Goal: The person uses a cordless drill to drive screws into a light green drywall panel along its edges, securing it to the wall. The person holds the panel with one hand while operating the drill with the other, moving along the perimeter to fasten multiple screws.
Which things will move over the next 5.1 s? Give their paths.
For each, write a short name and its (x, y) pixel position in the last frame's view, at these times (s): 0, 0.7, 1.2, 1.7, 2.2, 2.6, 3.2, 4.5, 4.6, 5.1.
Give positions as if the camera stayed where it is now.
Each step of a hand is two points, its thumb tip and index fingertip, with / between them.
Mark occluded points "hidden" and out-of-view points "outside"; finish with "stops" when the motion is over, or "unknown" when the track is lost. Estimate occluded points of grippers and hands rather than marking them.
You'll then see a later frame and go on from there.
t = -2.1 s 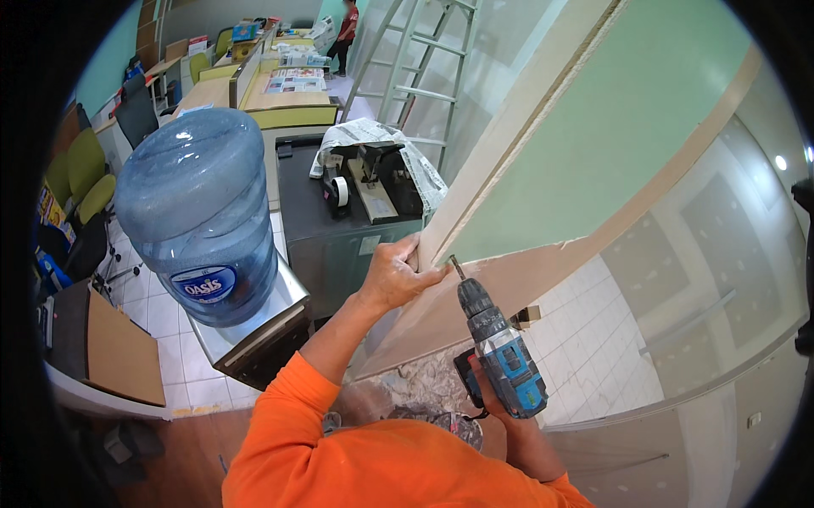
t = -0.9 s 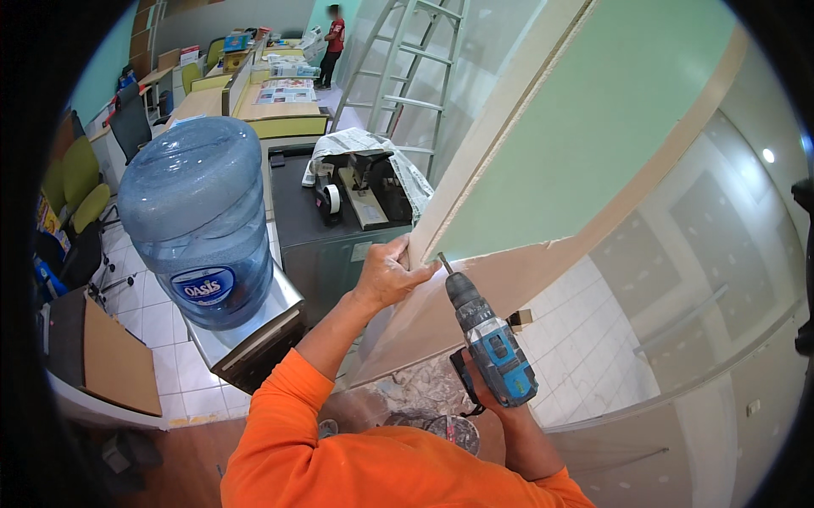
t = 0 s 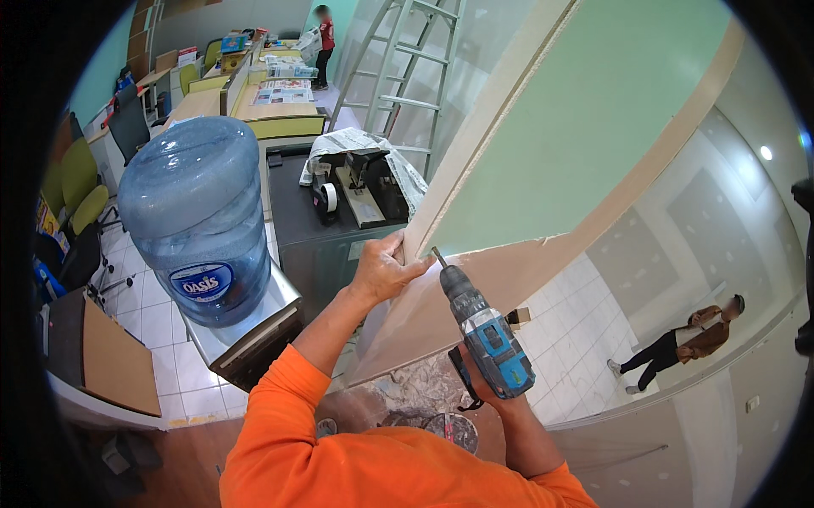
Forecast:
blue and black cordless drill: (487, 335) (504, 348) (495, 368) (489, 382) (496, 385) (498, 386) (492, 379) (494, 392) stops
left hand: (430, 261)/(423, 237) (436, 261)/(425, 233) (428, 247)/(417, 225) (379, 308)/(379, 311) (411, 365)/(416, 358) (417, 353)/(425, 356) (401, 364)/(408, 361) (398, 369)/(406, 369) (398, 369)/(406, 369) (403, 362)/(406, 361)
right hand: (463, 348)/(464, 344) (477, 364)/(481, 353) (473, 384)/(479, 368) (466, 396)/(472, 381) (469, 395)/(471, 390) (476, 398)/(478, 396) (470, 394)/(474, 385) (469, 401)/(471, 397) stops

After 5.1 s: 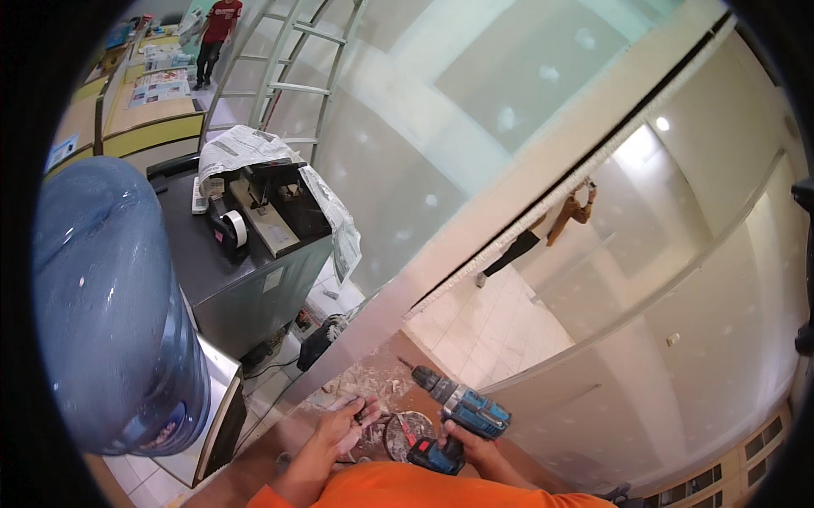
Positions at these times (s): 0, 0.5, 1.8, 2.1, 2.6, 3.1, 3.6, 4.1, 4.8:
blue and black cordless drill: (463, 406) (468, 402) (491, 375) (554, 339) (653, 262) (666, 253) (670, 252) (678, 251) (683, 242)
handful of black screws: (359, 417) (381, 368) (446, 313) hidden hidden hidden hidden hidden hidden
black drywall screw: hidden hidden (466, 316) (518, 229) (626, 119) (626, 106) (618, 106) (621, 104) (614, 97)
left hand: (360, 399)/(362, 397) (373, 344)/(380, 353) (474, 301)/(461, 311) (541, 261)/(511, 241) (556, 160)/(478, 78) (563, 154)/(527, 95) stops
right hand: (446, 423)/(442, 416) (452, 423)/(451, 406) (469, 401)/(467, 374) (548, 371)/(520, 327) (644, 281)/(621, 244) (661, 267)/(636, 229) (660, 265)/(643, 231) (659, 268)/(656, 237) (656, 256)/(654, 238)

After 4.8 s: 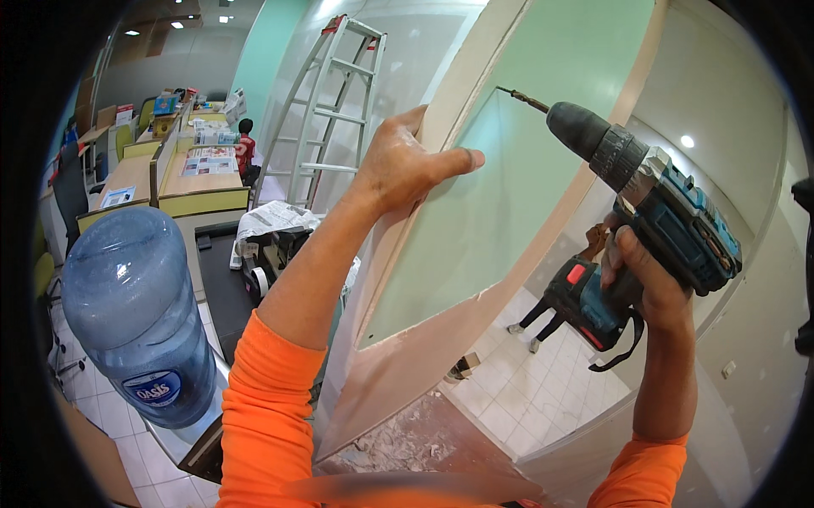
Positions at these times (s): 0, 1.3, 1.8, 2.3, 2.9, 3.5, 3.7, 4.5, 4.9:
blue and black cordless drill: (650, 207) (648, 201) (649, 201) (647, 202) (651, 196) (649, 193) (649, 195) (649, 186) (650, 184)
right hand: (617, 233)/(617, 217) (616, 223)/(619, 204) (613, 226)/(616, 202) (614, 224)/(616, 202) (621, 220)/(620, 200) (614, 219)/(614, 200) (614, 219)/(614, 201) (615, 211)/(615, 191) (613, 209)/(612, 188)

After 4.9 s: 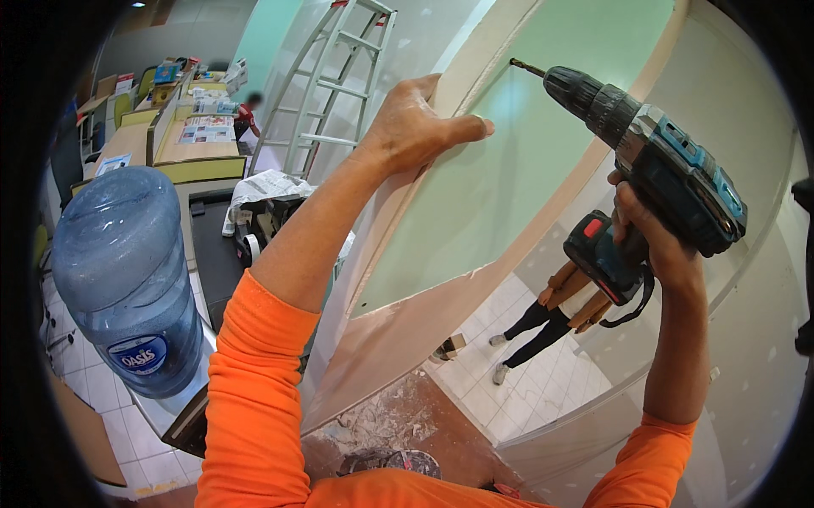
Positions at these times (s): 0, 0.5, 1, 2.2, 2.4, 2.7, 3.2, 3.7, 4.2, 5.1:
blue and black cordless drill: (654, 173) (657, 165) (637, 279) (644, 188) (649, 173) (649, 169) (646, 171) (645, 164) (650, 150) (537, 350)
left hand: (490, 135)/(464, 105) (496, 136)/(467, 98) (376, 128)/(390, 123) (509, 100)/(472, 81) (499, 103)/(476, 85) (502, 105)/(480, 86) (502, 104)/(482, 84) (505, 103)/(482, 86) (505, 105)/(479, 86) (494, 71)/(419, 47)
right hand: (616, 192)/(617, 173) (616, 193)/(623, 179) (592, 310)/(600, 290) (608, 210)/(601, 201) (616, 192)/(609, 196) (612, 187)/(606, 196) (609, 196)/(610, 182) (623, 197)/(626, 162) (619, 187)/(624, 162) (507, 369)/(518, 351)

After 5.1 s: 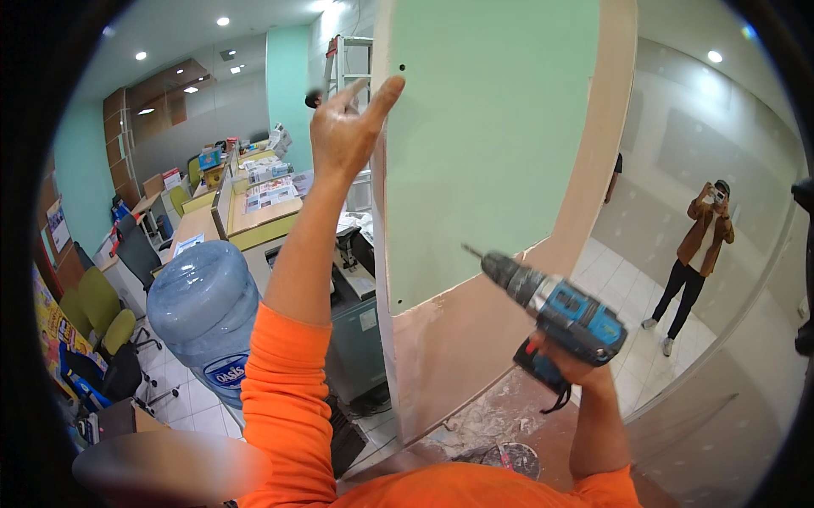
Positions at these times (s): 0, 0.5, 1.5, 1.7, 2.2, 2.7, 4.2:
blue and black cordless drill: (561, 315) (534, 371) (516, 411) (515, 407) (513, 398) (499, 387) (471, 369)
left hand: (401, 87)/(361, 90) (387, 78)/(368, 75) (396, 308)/(407, 308) (400, 300)/(412, 301) (481, 377)/(487, 386) (466, 360)/(472, 374) (431, 329)/(454, 325)
right hand: (532, 338)/(540, 318) (514, 391)/(520, 385) (502, 429)/(505, 424) (500, 428)/(504, 424) (499, 415)/(493, 411) (480, 411)/(478, 406) (446, 382)/(444, 377)

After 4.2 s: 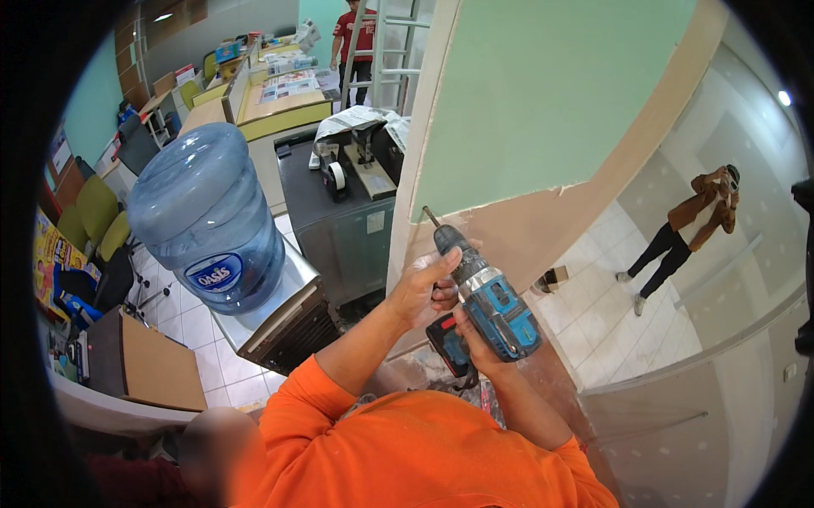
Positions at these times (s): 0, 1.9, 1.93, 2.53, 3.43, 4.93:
blue and black cordless drill: (487, 302) (495, 294) (492, 295) (499, 286) (511, 316) (545, 348)
left hand: (452, 246)/(476, 248) (416, 214)/(426, 216) (415, 214)/(427, 216) (411, 215)/(424, 220) (418, 208)/(418, 215) (410, 200)/(408, 200)
right hand: (456, 312)/(454, 305) (466, 305)/(470, 295) (463, 306)/(467, 297) (470, 301)/(475, 298) (482, 330)/(486, 319) (523, 358)/(525, 359)

